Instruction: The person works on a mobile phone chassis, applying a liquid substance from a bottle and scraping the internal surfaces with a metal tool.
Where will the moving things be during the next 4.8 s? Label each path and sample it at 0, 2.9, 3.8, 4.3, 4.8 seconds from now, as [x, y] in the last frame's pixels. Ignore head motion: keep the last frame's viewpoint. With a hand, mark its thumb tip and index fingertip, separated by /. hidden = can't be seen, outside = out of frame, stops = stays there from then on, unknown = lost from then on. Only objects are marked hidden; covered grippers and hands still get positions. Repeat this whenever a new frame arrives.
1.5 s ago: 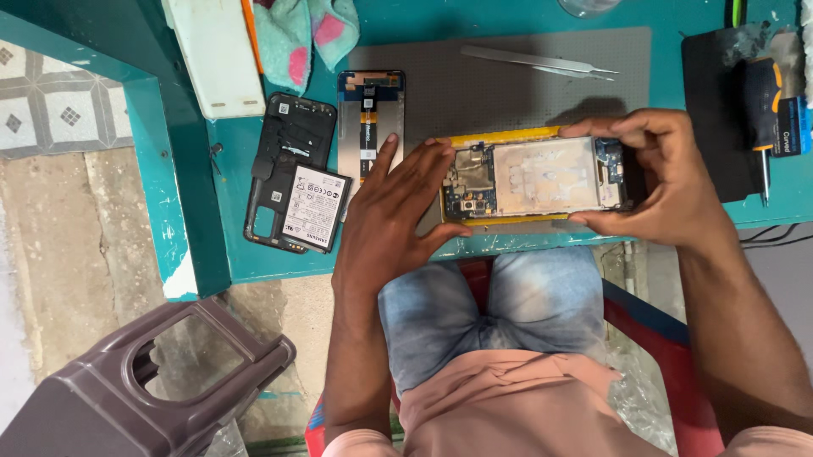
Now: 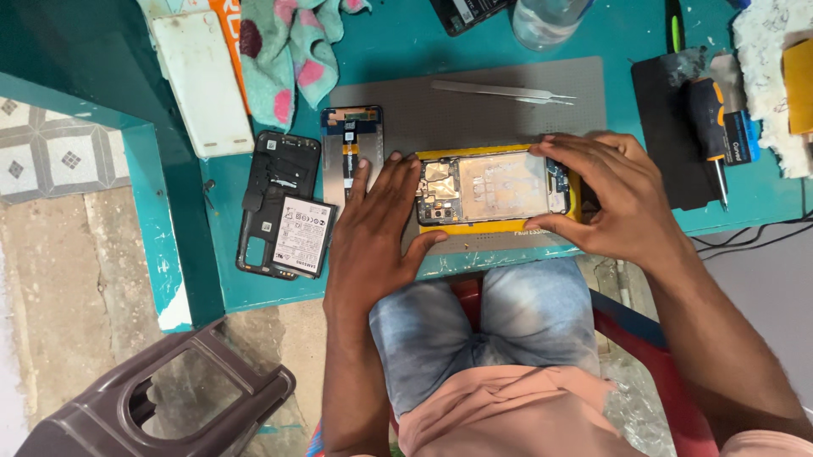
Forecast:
dark bottle with white label: hidden outside [544, 107] [538, 111] [537, 111]
left hand: [448, 235]/[411, 160] [430, 211]/[431, 178] [418, 215]/[444, 185] stops
right hand: [530, 227]/[544, 148] [631, 68]/[724, 1] [538, 133]/[511, 126] [514, 138]/[501, 132] [515, 139]/[501, 132]

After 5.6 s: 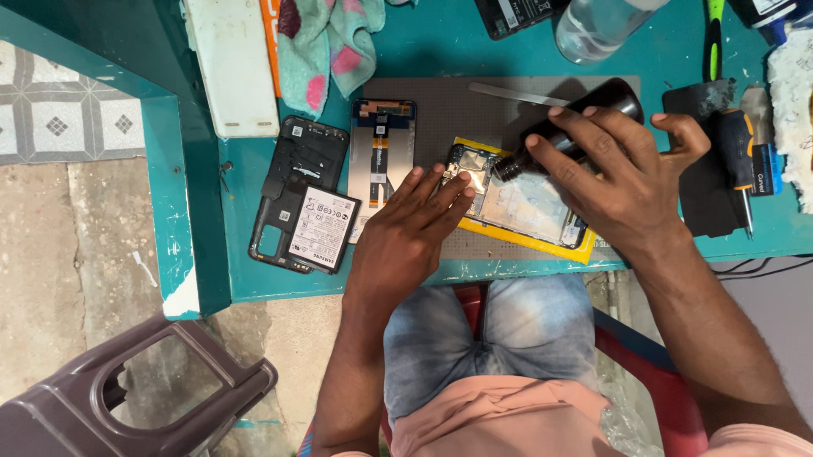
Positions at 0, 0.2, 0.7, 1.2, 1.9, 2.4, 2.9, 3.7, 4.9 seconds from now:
dark bottle with white label: [572, 127] [572, 128] [572, 129] [578, 127] [576, 127] [576, 127] [576, 126] [579, 126] [688, 7]
right hand: [546, 154]/[535, 144] [544, 152]/[532, 144] [544, 151]/[532, 142] [566, 134]/[542, 129] [557, 138]/[541, 135] [559, 139]/[542, 135] [558, 139]/[543, 136] [566, 138]/[545, 133] [684, 8]/outside

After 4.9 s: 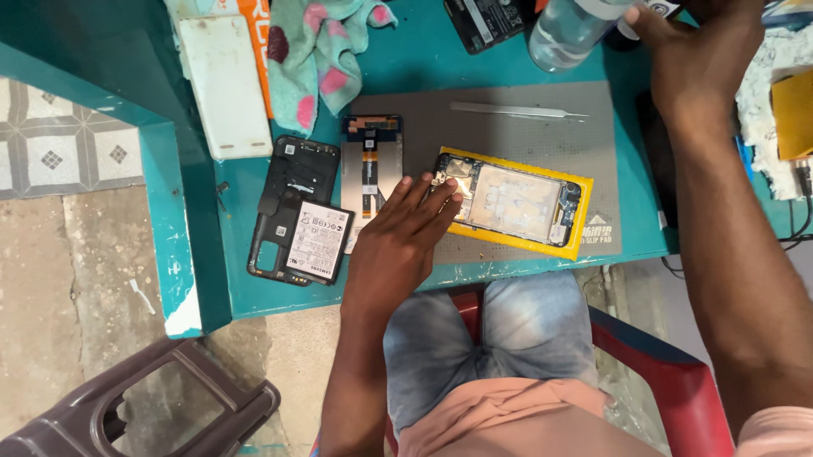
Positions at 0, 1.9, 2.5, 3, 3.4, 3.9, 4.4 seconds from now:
dark bottle with white label: [639, 18] outside stops
green and black toothbrush: hidden outside [564, 167] [580, 125] [548, 126] [539, 123] [547, 141]
left hand: [432, 224]/[457, 197] [434, 225]/[459, 195] [430, 224]/[456, 195] [433, 223]/[458, 196] [432, 230]/[457, 205] outside outside
right hand: [636, 19]/outside [739, 173]/[731, 140] [560, 175]/[525, 165] [531, 157]/[518, 154] [496, 168]/[488, 162] [494, 168]/[485, 157] [498, 176]/[488, 165]

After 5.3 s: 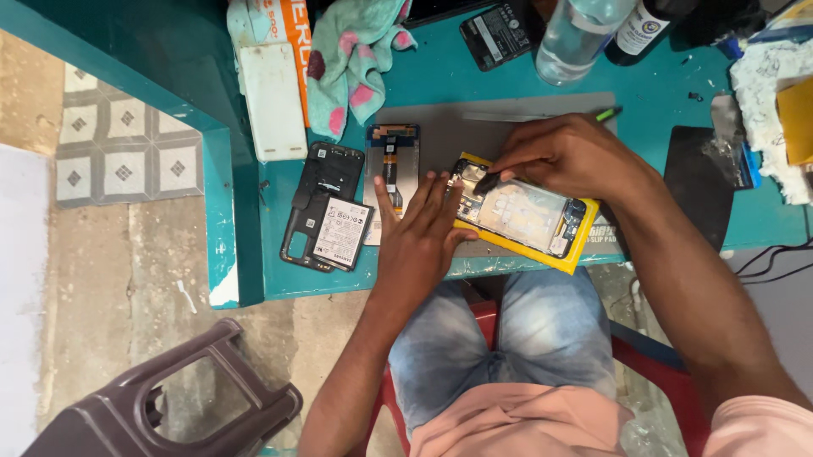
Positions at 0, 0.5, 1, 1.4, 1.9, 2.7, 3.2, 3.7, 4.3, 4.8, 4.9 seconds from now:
green and black toothbrush: [549, 150] [539, 134] [548, 125] [531, 139] [543, 129] [540, 127] [543, 132] [539, 132] [527, 137] stops
left hand: [476, 236]/[458, 185] [477, 234]/[470, 195] [474, 234]/[467, 197] [473, 231]/[466, 192] [475, 234]/[469, 197] [475, 230]/[467, 192] [473, 231]/[468, 194] [476, 233]/[466, 193] [468, 241]/[460, 209] [351, 325]/[346, 293] [348, 323]/[351, 287]
right hand: [505, 177]/[491, 164] [512, 168]/[489, 164] [514, 167]/[492, 162] [523, 172]/[492, 167] [521, 159]/[492, 156] [518, 160]/[487, 153] [520, 160]/[491, 154] [516, 162]/[487, 159] [502, 172]/[477, 165] stops

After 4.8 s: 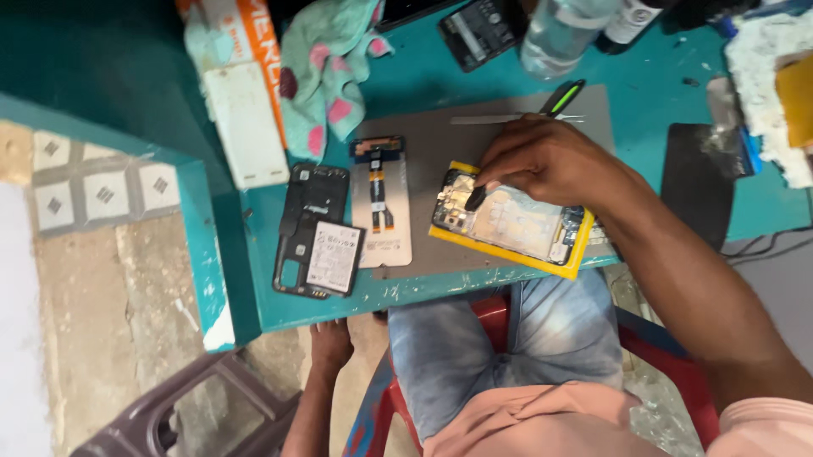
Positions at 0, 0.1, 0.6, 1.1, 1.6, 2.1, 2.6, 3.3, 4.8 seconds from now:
black and orange screwdriver: hidden hidden hidden [316, 375] [373, 244] [432, 103] stops
left hand: [349, 332]/[341, 301] [346, 330]/[346, 294] [369, 318]/[358, 301] [321, 384]/[309, 398] [372, 274]/[362, 287] [408, 92]/[399, 67] [464, 238]/[438, 206] [476, 247]/[468, 225] [474, 244]/[468, 224]
right hand: [497, 183]/[475, 180] [495, 183]/[478, 179] [499, 187]/[477, 183] [501, 190]/[479, 192] [498, 187]/[476, 182] [495, 189]/[474, 182] [494, 184]/[474, 174] [482, 194]/[474, 181] [494, 188]/[487, 180]

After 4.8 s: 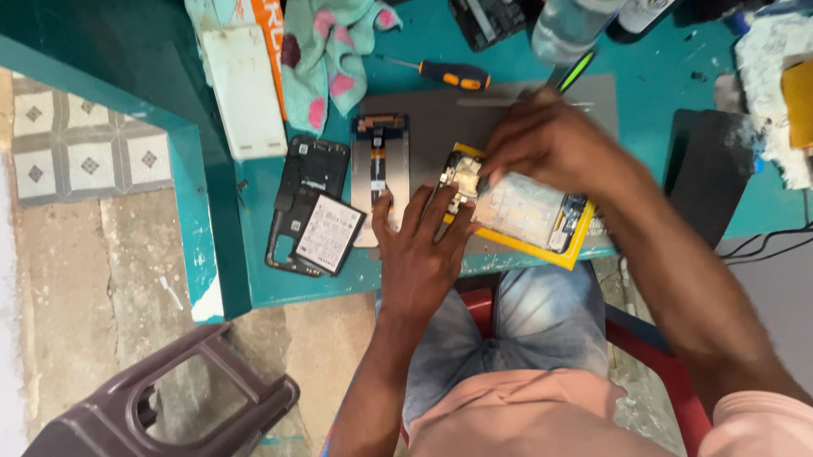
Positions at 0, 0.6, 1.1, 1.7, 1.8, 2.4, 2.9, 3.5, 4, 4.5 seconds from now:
green and black toothbrush: [536, 122] [546, 144] stops
metal tweezers: [521, 103] [525, 94] [578, 93] [652, 114] [702, 78] [686, 225] [552, 243] [546, 231] [540, 225] [527, 202]
right hand: [498, 169]/[492, 160] [538, 114]/[544, 83] [572, 116]/[577, 99] [606, 113]/[636, 86] [706, 97]/[715, 54] [659, 230]/[655, 214] [520, 228]/[531, 213] [509, 217]/[515, 199] [506, 218]/[507, 198] [492, 206]/[495, 186]

